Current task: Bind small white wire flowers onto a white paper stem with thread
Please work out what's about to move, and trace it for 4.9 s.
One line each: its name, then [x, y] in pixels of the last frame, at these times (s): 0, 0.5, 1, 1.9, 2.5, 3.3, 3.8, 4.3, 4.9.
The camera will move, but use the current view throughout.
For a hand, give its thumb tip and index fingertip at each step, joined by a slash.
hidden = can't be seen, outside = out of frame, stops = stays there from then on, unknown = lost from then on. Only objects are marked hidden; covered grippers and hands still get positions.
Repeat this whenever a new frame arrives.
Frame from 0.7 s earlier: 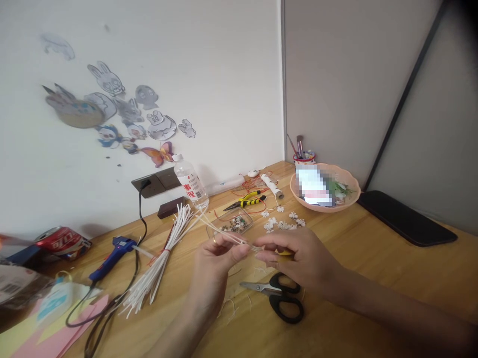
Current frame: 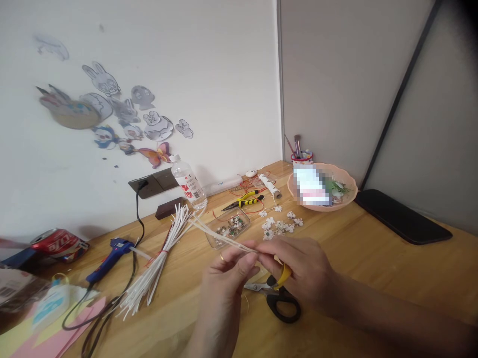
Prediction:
folded white paper strip: [228, 241] [226, 235] [253, 242] [259, 247] [259, 251] [259, 253] [257, 251] [251, 247] [241, 233]
small yellow-handled pliers: [285, 273] [287, 257] [288, 228] [289, 230] [292, 238] [291, 242] [290, 246] [283, 237] [274, 228]
left hand: [256, 253]/[251, 247] [250, 243]/[252, 238] [265, 255]/[267, 258] [270, 259]/[274, 254] [272, 263]/[273, 260] [275, 264]/[278, 275] [273, 264]/[277, 262] [263, 255]/[266, 259] [249, 244]/[253, 246]
right hand: [264, 257]/[254, 253] [258, 250]/[248, 242] [260, 240]/[257, 241] [261, 249]/[268, 248] [262, 251]/[268, 253] [260, 251]/[264, 254] [261, 252]/[265, 259] [261, 244]/[262, 244] [266, 230]/[265, 224]

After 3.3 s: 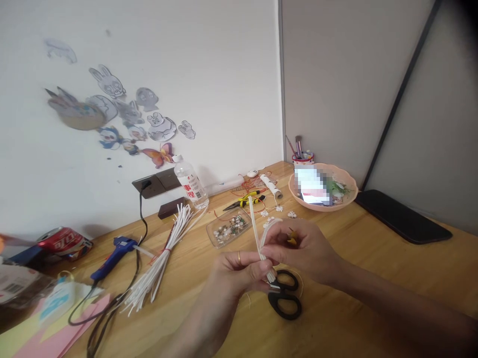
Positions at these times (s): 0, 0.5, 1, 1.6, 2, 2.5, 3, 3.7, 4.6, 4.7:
folded white paper strip: [261, 251] [259, 249] [252, 244] [243, 232] [244, 232] [246, 234] [248, 239] [249, 237] [252, 233] [253, 234]
small yellow-handled pliers: [292, 240] [291, 244] [283, 235] [275, 227] [265, 233] [264, 233] [262, 238] [268, 240] [282, 247] [283, 240]
left hand: [276, 261]/[279, 271] [274, 261]/[278, 259] [264, 253]/[267, 256] [251, 242]/[255, 244] [253, 245]/[258, 246] [254, 243]/[261, 248] [258, 247]/[266, 251] [259, 250]/[264, 258] [255, 243]/[261, 237] [254, 243]/[259, 239]
right hand: [261, 249]/[265, 252] [263, 250]/[267, 256] [263, 242]/[264, 242] [267, 228]/[267, 222] [264, 237]/[255, 236] [263, 239]/[261, 247] [264, 243]/[260, 254] [271, 242]/[258, 237] [262, 227]/[263, 249] [266, 221]/[266, 246]

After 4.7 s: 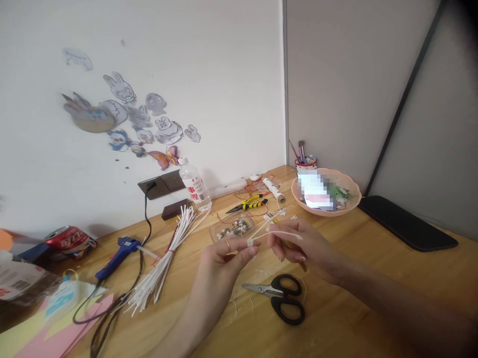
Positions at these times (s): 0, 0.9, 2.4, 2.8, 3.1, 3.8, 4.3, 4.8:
folded white paper strip: [258, 237] [259, 239] [265, 247] [265, 248] [265, 250] [263, 252] [261, 242] [263, 248]
small yellow-handled pliers: [288, 244] hidden [278, 251] [277, 253] [266, 241] [265, 241] [278, 250] [276, 240]
left hand: [258, 246]/[264, 242] [259, 249]/[266, 247] [260, 255]/[267, 263] [261, 256]/[269, 264] [263, 258]/[273, 269] [258, 258]/[266, 271] [251, 248]/[258, 261] [255, 250]/[266, 262]
right hand: [271, 225]/[270, 249] [266, 240]/[262, 256] [262, 241]/[266, 260] [260, 244]/[270, 263] [259, 248]/[267, 265] [257, 248]/[265, 263] [263, 238]/[260, 254] [263, 244]/[266, 259]

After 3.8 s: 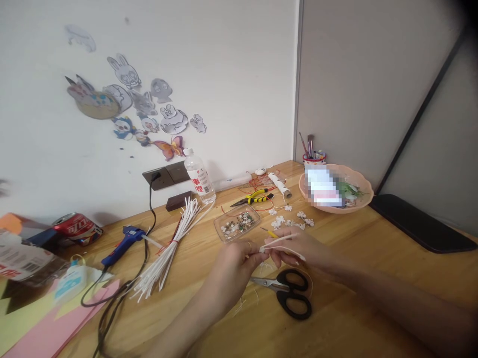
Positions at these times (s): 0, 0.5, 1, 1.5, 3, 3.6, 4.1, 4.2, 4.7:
folded white paper strip: [272, 247] [271, 237] [272, 242] [275, 240] [271, 248] [265, 245] [264, 241] [265, 242] [272, 246]
small yellow-handled pliers: [274, 236] [288, 245] [287, 235] [286, 225] [287, 238] [284, 237] [293, 242] [297, 241] [312, 232]
left hand: [266, 252]/[275, 266] [260, 242]/[266, 256] [265, 244]/[275, 257] [268, 244]/[268, 247] [277, 249]/[272, 242] [273, 245]/[270, 244] [268, 240]/[262, 238] [270, 242]/[264, 235] [277, 249]/[279, 248]
right hand: [266, 242]/[274, 258] [273, 232]/[269, 249] [274, 239]/[275, 254] [277, 237]/[279, 250] [275, 248]/[279, 261] [271, 245]/[278, 253] [271, 252]/[278, 262] [273, 250]/[279, 260] [284, 236]/[283, 238]

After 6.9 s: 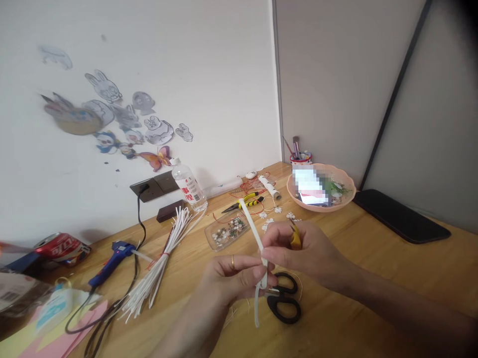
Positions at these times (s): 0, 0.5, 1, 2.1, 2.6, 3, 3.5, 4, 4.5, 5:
folded white paper strip: [264, 264] [262, 265] [258, 274] [256, 274] [253, 271] [255, 266] [253, 258] stops
small yellow-handled pliers: [296, 238] [296, 241] [300, 260] [287, 262] [290, 261] [293, 256] [288, 242] [291, 247] [291, 251] [291, 256]
left hand: [270, 263]/[276, 268] [269, 270]/[271, 274] [263, 267]/[267, 269] [259, 255]/[267, 263] [248, 248]/[261, 260] [261, 264]/[261, 258] [255, 258]/[254, 255] [263, 264]/[269, 252] [268, 269]/[267, 265] [257, 266]/[265, 263]
right hand: [264, 255]/[268, 261] [262, 249]/[268, 257] [266, 255]/[262, 259] [269, 258]/[257, 258] [269, 249]/[254, 255] [264, 252]/[252, 251] [256, 257]/[261, 258] [259, 250]/[265, 257] [260, 253]/[263, 253] [259, 256]/[255, 254]

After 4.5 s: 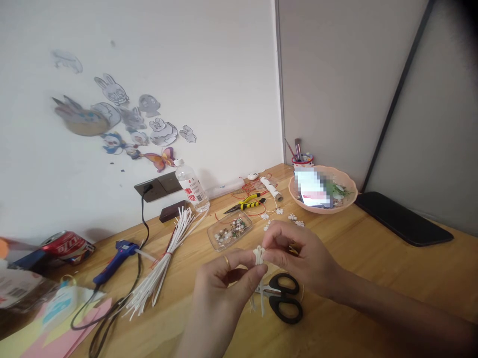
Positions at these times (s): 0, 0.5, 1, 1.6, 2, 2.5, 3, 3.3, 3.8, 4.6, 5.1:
folded white paper strip: [258, 257] [257, 256] [258, 256] [250, 253] [250, 251] [249, 250] [250, 250] [250, 250] [246, 246] [251, 248] [250, 246]
small yellow-handled pliers: [294, 251] [293, 256] [294, 259] [277, 252] [267, 247] [269, 249] [263, 249] [260, 247] [260, 247] [261, 249] [262, 245]
left hand: [271, 268]/[270, 264] [260, 265]/[268, 262] [254, 265]/[259, 258] [252, 260]/[255, 280] [252, 259]/[254, 276] [253, 259]/[257, 272] [254, 257]/[257, 273] [253, 258]/[257, 273] [247, 255]/[252, 266] [253, 259]/[257, 281] [253, 253]/[255, 275]
right hand: [263, 252]/[266, 253] [262, 256]/[258, 254] [262, 259]/[260, 259] [265, 262]/[256, 250] [263, 249]/[258, 252] [267, 253]/[270, 269] [267, 250]/[264, 264] [266, 251]/[265, 265] [264, 254]/[259, 256] [266, 254]/[263, 254] [267, 250]/[262, 247]

